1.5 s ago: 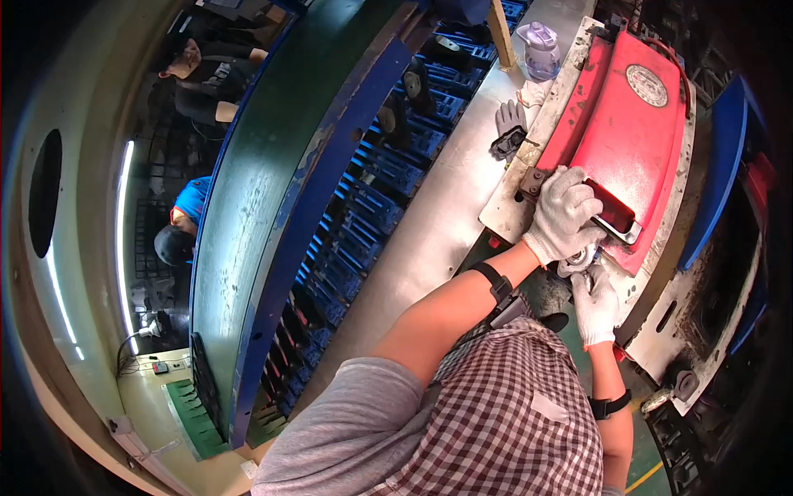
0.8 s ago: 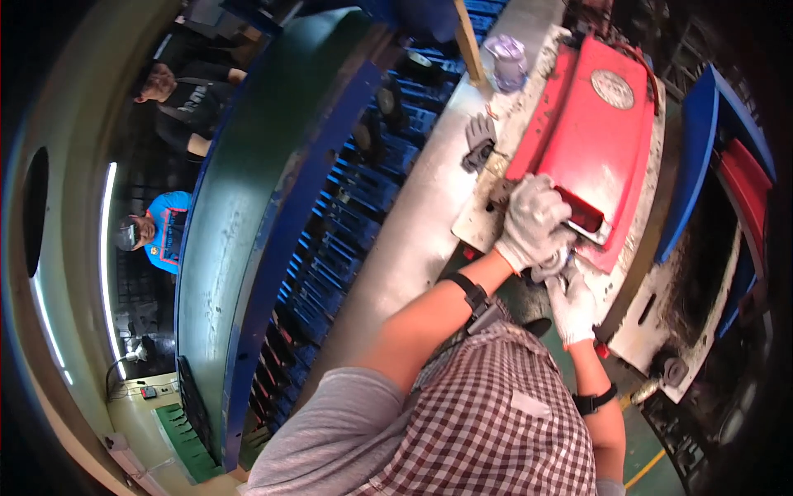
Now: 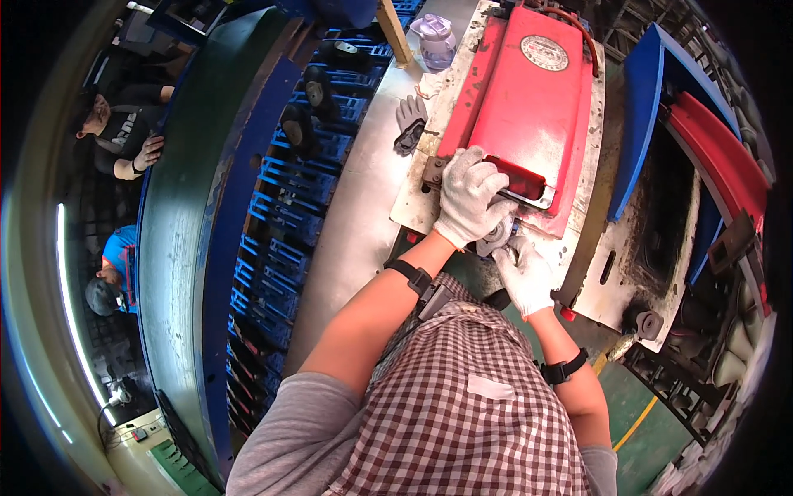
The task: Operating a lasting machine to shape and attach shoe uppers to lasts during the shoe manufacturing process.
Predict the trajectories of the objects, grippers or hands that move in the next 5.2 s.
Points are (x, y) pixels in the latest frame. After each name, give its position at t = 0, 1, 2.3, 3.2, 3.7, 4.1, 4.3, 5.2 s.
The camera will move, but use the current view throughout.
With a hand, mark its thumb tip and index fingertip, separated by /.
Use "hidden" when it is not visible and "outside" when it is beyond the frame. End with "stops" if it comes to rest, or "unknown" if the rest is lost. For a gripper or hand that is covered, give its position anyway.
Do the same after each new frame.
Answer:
red press lid: (721, 161) (721, 161) (721, 161) (721, 161) (721, 161) (721, 161) (721, 161) (680, 205)
black leather shoe on a last: hidden hidden (268, 263) (316, 255) (579, 218) (681, 226) (664, 212) hidden
left hand: (511, 206)/(506, 179) (513, 206)/(507, 181) (255, 266)/(266, 266) (293, 275)/(316, 265) (518, 281)/(523, 229) (678, 222)/(680, 149) unknown
right hand: (498, 252)/(508, 244) (500, 253)/(511, 245) (538, 272)/(538, 266) (519, 257)/(521, 248) (569, 292)/(598, 233) (658, 235)/(681, 219) (648, 220)/(671, 204) (609, 345)/(603, 339)

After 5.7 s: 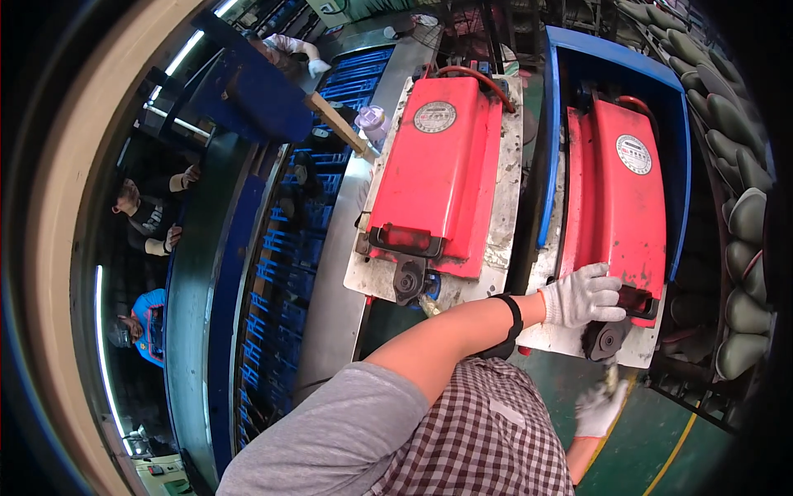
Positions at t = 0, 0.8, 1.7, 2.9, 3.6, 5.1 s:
left hand: (600, 312)/(618, 313) (427, 265)/(421, 248) (442, 272)/(422, 260) (445, 271)/(425, 259) unknown
right hand: (627, 380)/(609, 375) (441, 315)/(447, 304) (415, 310)/(426, 298) stops

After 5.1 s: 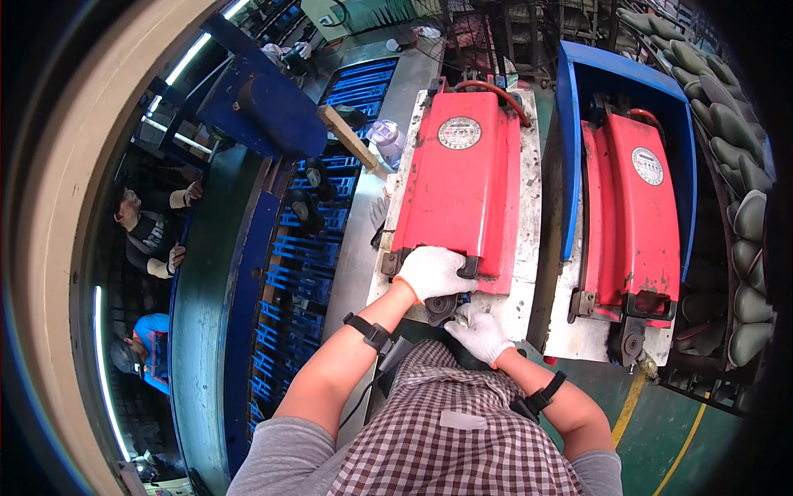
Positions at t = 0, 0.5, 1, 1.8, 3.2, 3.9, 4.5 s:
red press lid: (456, 186) (456, 186) (459, 187) (472, 96) (428, 97) stops
black leather shoe on a last: hidden hidden hidden (465, 187) (297, 263) (298, 255) (298, 255)
right hand: (448, 326)/(458, 314) (447, 323)/(456, 319) (414, 325)/(413, 345) (451, 220)/(466, 183) (450, 293)/(446, 281) (435, 291)/(438, 284) (431, 293)/(433, 289)

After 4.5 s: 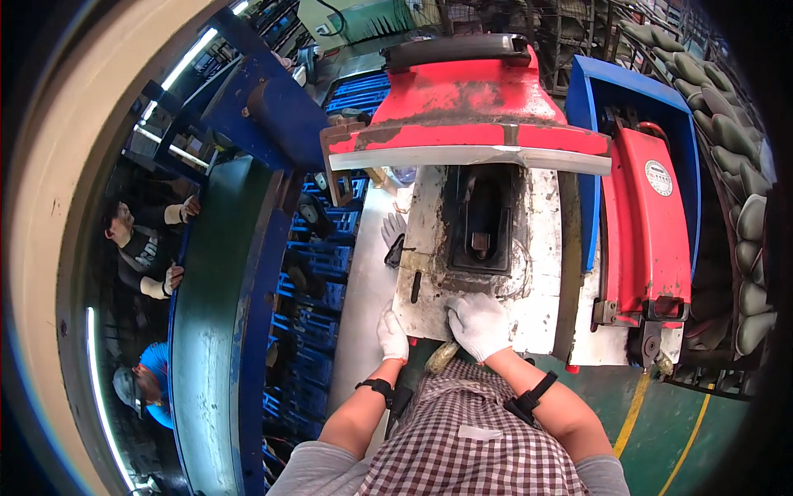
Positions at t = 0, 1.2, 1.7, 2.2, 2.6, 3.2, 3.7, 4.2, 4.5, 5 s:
red press lid: (468, 105) (468, 105) (468, 105) (468, 105) (468, 105) (468, 105) (494, 190) (483, 203) stops
black leather shoe on a last: hidden (286, 348) (283, 345) (329, 358) (451, 274) (482, 197) hidden hidden hidden hidden
metal cam latch with brass handle: (458, 322) (458, 322) (458, 322) (458, 322) (458, 322) (458, 322) (458, 322) (477, 326) (472, 322) (466, 318)
left hand: (388, 310)/(391, 302) (291, 360)/(302, 366) (258, 346)/(271, 342) (313, 372)/(316, 362) (406, 307)/(399, 276) (449, 124)/(422, 55) (525, 171)/(504, 162) (499, 302)/(479, 291) stops
right hand: (453, 311)/(455, 307) (475, 305)/(472, 295) (496, 307)/(492, 297) (481, 315)/(479, 303) (452, 314)/(474, 264) (466, 232)/(487, 201) (529, 322)/(528, 317) (446, 355)/(433, 351) (448, 346)/(431, 352) (608, 338)/(607, 327)

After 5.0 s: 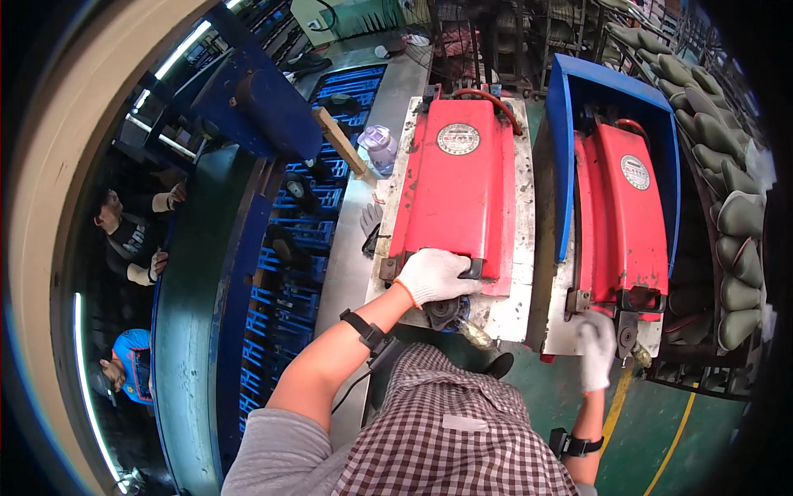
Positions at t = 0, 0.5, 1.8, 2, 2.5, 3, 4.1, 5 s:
red press lid: (626, 221) (626, 221) (678, 159) (667, 159) stops
black leather shoe on a last: hidden hidden hidden (630, 252) (391, 278) (305, 314) (276, 273) (276, 273)
left hand: (478, 284)/(455, 277) (583, 302)/(591, 281) (676, 242)/(696, 199) (579, 288)/(584, 226) (389, 323)/(413, 299) (303, 311)/(304, 311) (451, 292)/(455, 283) (471, 283)/(461, 276)
right hand: (586, 328)/(586, 318) (640, 340)/(641, 343) (620, 245)/(633, 230) (642, 244)/(630, 247) (430, 331)/(429, 279) (470, 330)/(461, 305) (460, 330)/(476, 306) (452, 327)/(466, 318)

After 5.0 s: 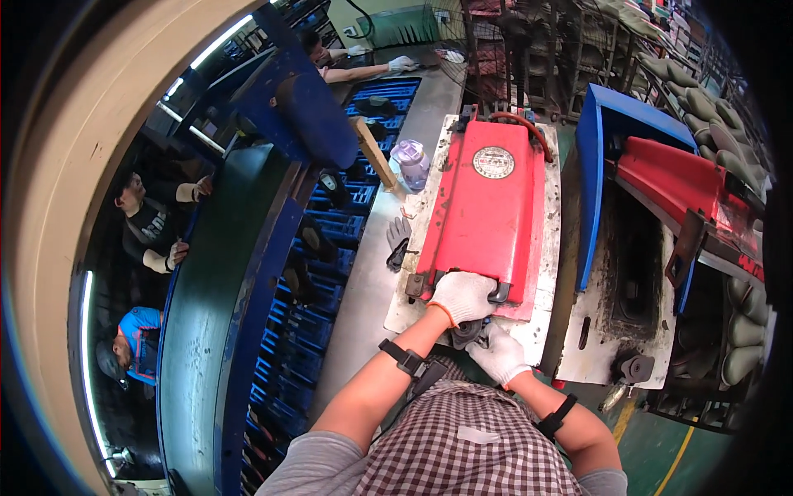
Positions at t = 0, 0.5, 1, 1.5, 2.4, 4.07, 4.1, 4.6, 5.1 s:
black leather shoe on a last: hidden hidden hidden (276, 339) (276, 339) (297, 348) (304, 348) (483, 306) (664, 293)
right hand: (469, 345)/(482, 338) (469, 345)/(481, 334) (468, 345)/(481, 336) (468, 345)/(482, 336) (470, 346)/(482, 337) (500, 362)/(509, 354) (500, 362)/(510, 355) (483, 380)/(492, 324) (626, 305)/(650, 272)

